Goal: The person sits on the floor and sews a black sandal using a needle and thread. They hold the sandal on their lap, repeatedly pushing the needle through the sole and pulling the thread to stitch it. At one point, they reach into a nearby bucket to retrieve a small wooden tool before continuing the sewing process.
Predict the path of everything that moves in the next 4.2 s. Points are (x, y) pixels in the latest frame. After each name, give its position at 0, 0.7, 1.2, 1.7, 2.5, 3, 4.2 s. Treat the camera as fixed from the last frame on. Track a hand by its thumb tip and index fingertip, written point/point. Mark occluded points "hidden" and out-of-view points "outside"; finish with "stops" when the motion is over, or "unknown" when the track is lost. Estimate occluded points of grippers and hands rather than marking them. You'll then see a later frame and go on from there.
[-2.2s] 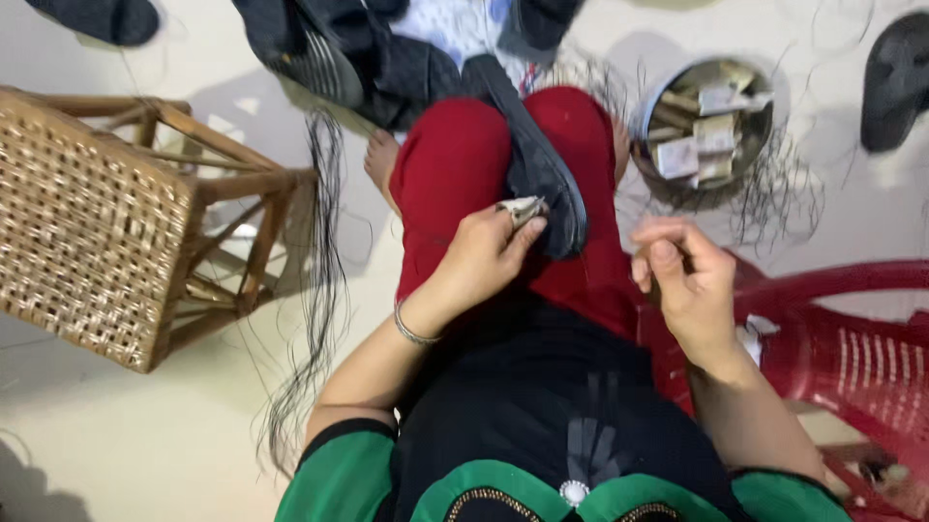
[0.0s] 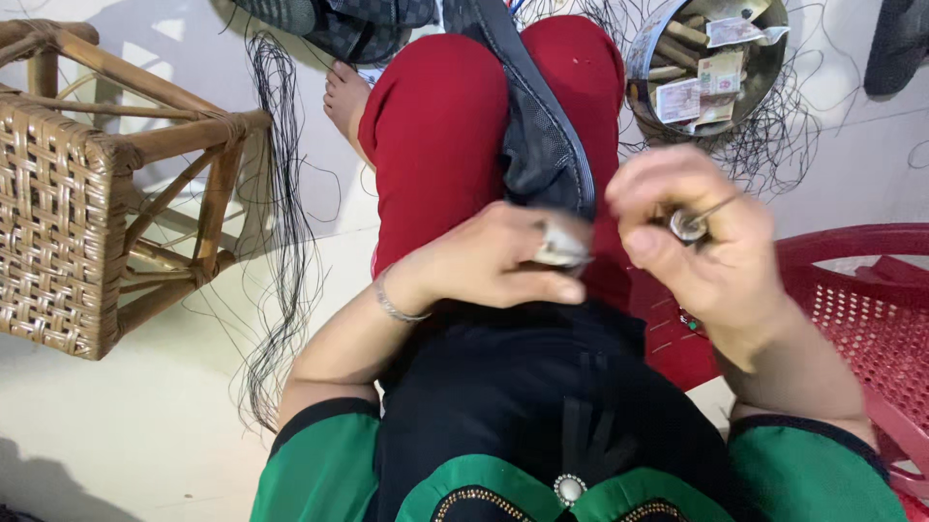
black checkered sandal: (540, 116) (544, 120) (539, 122) (539, 122) (522, 102) (529, 113) (529, 113)
dark-handled sewing awl: (688, 225) (653, 228) (619, 220) (618, 220) (617, 220) hidden hidden
black sewing thread: hidden (415, 159) (423, 164) (419, 186) hidden hidden (607, 257)
left hand: (553, 272)/(556, 251) (580, 238)/(572, 153) (535, 221)/(532, 221) (533, 203)/(546, 160) (577, 236)/(577, 162) (564, 287)/(571, 261) (541, 217)/(549, 183)
right hand: (638, 217)/(623, 207) (642, 256)/(603, 215) (599, 229)/(602, 194) (779, 247)/(716, 212) (628, 240)/(602, 210) (608, 233)/(606, 195) (618, 253)/(612, 278)

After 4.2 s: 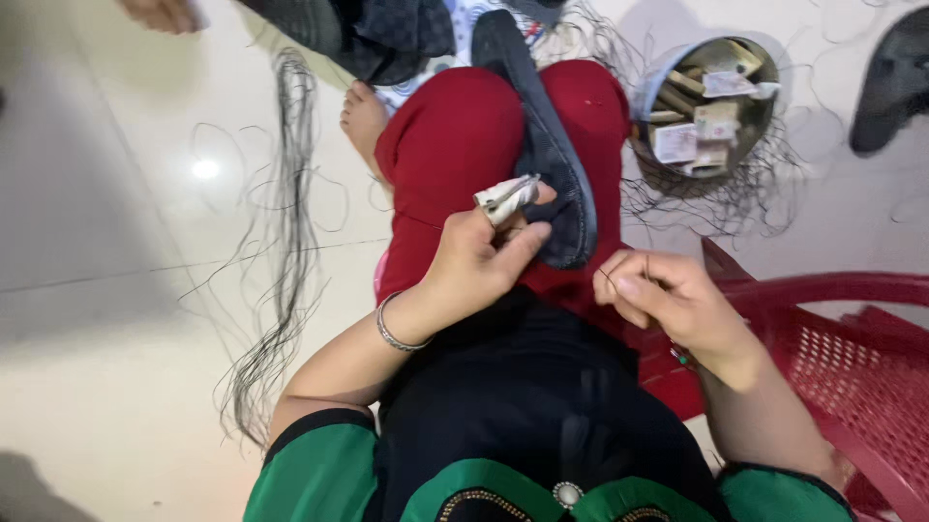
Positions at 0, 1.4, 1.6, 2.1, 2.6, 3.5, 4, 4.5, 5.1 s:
dark-handled sewing awl: hidden (689, 227) (648, 241) (664, 248) (614, 235) hidden hidden hidden (636, 232)
black sewing thread: (607, 278) hidden (466, 211) (429, 199) (435, 205) hidden hidden hidden (464, 203)
left hand: (549, 234)/(558, 203) (483, 226)/(490, 201) (262, 130)/(267, 135) (593, 257)/(581, 178) (539, 259)/(555, 244) (555, 220)/(559, 177) (520, 252)/(544, 244) (477, 156)/(500, 139) (383, 153)/(356, 116)
right hand: (618, 275)/(610, 298) (653, 254)/(663, 185) (648, 268)/(622, 226) (653, 274)/(612, 232) (614, 245)/(610, 218) (607, 272)/(588, 274) (720, 193)/(738, 146) (650, 187)/(639, 228) (642, 251)/(602, 223)

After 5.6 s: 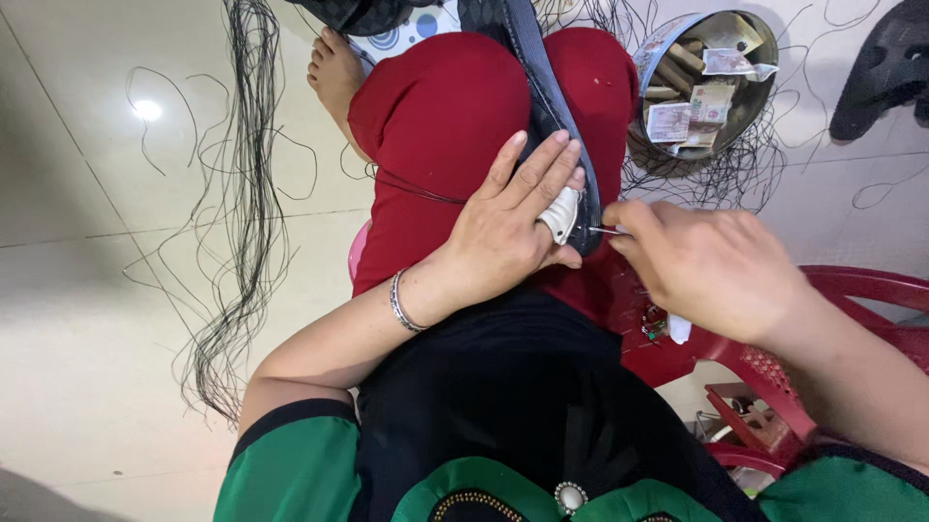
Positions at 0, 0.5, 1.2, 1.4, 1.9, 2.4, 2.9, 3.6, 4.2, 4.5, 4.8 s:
black checkered sandal: (549, 113) (552, 125) (553, 118) (559, 122) (547, 140) (546, 148) (546, 148) (546, 148) (550, 134) (549, 143) (549, 144)
dark-handled sewing awl: (621, 231) (626, 233) (729, 289) (691, 266) (782, 239) (868, 215) (624, 286) (628, 265) (604, 252) (611, 254) (602, 257)
black sewing thread: (421, 191) (422, 195) (417, 195) (612, 245) (593, 301) (535, 259) (470, 211) (456, 226) (416, 214) (423, 218) (427, 222)
left hand: (596, 264)/(576, 175) (562, 251)/(580, 234) (548, 203)/(562, 158) (571, 233)/(566, 183) (541, 272)/(527, 270) (515, 308)/(495, 308) (368, 116)/(418, 127) (369, 168)/(333, 128) (582, 277)/(571, 184) (555, 280)/(550, 262) (553, 262)/(560, 244)
right hand: (620, 248)/(618, 217) (615, 242)/(611, 212) (683, 303)/(676, 308) (638, 259)/(631, 257) (603, 315)/(575, 299) (815, 190)/(842, 166) (639, 219)/(628, 269) (624, 285)/(589, 257) (597, 260)/(604, 238) (596, 263)/(592, 234) (593, 268)/(588, 239)

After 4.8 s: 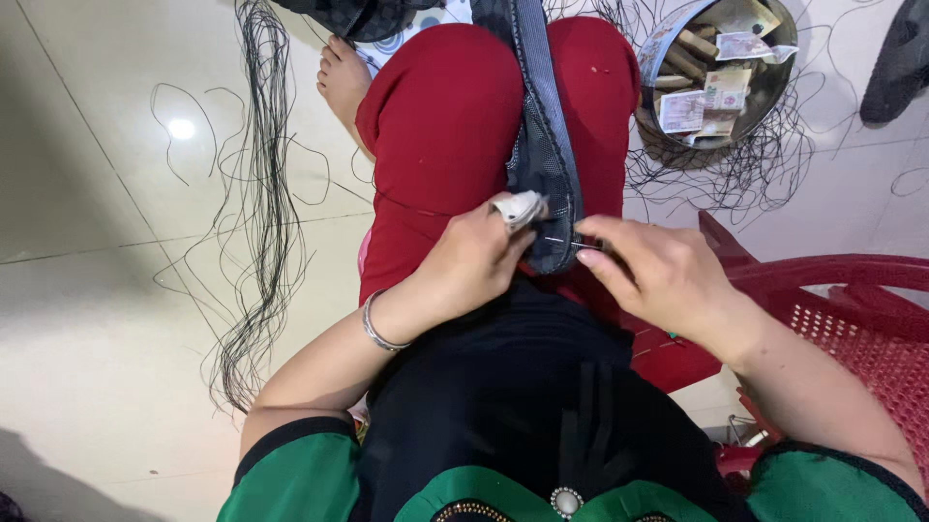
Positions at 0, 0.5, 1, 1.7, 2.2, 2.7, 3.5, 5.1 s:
black checkered sandal: (541, 130) (545, 120) (539, 125) (539, 125) (539, 125) (539, 125) (545, 110) (548, 112)
dark-handled sewing awl: (601, 245) (714, 245) hidden hidden hidden (635, 240) (606, 229) (923, 205)
black sewing thread: (421, 213) (635, 237) (602, 282) hidden hidden (443, 213) (413, 200) hidden
left hand: (549, 250)/(556, 232) (525, 230)/(547, 183) (532, 235)/(537, 194) (467, 218)/(518, 195) (521, 213)/(522, 191) (333, 144)/(314, 127) (579, 257)/(561, 166) (375, 168)/(387, 167)
right hand: (592, 257)/(587, 227) (714, 280)/(674, 227) (611, 296)/(589, 295) (597, 261)/(594, 223) (664, 214)/(637, 242) (634, 261)/(592, 229) (601, 244)/(608, 220) outside

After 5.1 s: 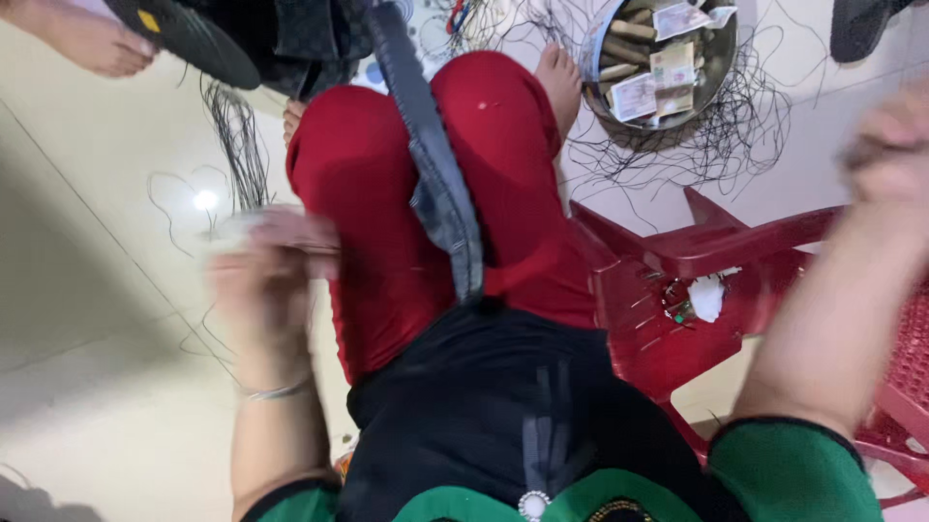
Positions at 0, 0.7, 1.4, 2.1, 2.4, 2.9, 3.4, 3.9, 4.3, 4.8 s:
brown wooden-handled awl: hidden hidden (616, 86) outside outside outside outside hidden hidden hidden
pale purple banknote: (633, 97) (633, 97) (657, 81) (656, 68) (656, 68) (656, 68) (656, 68) (656, 68) (632, 87) (616, 100)
left hand: (278, 238)/(294, 233) (403, 168)/(357, 130) (406, 155)/(364, 120) (401, 150)/(358, 117) (400, 161)/(363, 125) (398, 167)/(361, 132) (397, 166)/(359, 131) (398, 171)/(359, 133) (392, 172)/(357, 133) (394, 164)/(358, 126)
right hand: outside/(927, 54) (641, 100)/(638, 94) (615, 80)/(618, 80) outside outside outside outside outside outside (631, 104)/(632, 88)

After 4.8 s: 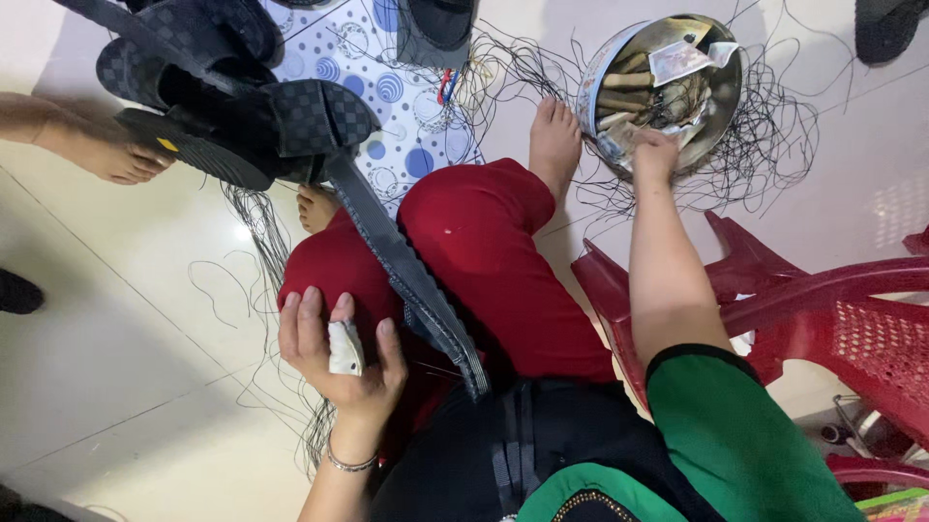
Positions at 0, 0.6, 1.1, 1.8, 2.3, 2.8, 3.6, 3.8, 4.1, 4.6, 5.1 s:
light wooden-handled awl: hidden hidden (629, 92) (629, 92) (629, 92) (629, 92) (644, 109) (640, 120) (629, 131) (634, 124) hidden
yellowish banknote: hidden hidden hidden hidden hidden hidden (703, 61) (685, 77) (673, 73) (656, 95) (656, 95)
left hand: (386, 319)/(348, 295) (383, 316)/(345, 294) (388, 315)/(346, 292) (390, 312)/(349, 290) (391, 310)/(350, 287) (392, 305)/(350, 282) (395, 305)/(353, 281) (396, 307)/(353, 284) (402, 307)/(358, 284) stops
right hand: (639, 141)/(638, 125) (655, 98)/(644, 105) (652, 134)/(666, 123) (660, 130)/(653, 119) (652, 89)/(652, 74) (647, 65)/(643, 64) (672, 73)/(678, 62) (660, 90)/(645, 86) (654, 92)/(645, 88) (714, 109)/(706, 104) (718, 107)/(708, 106)

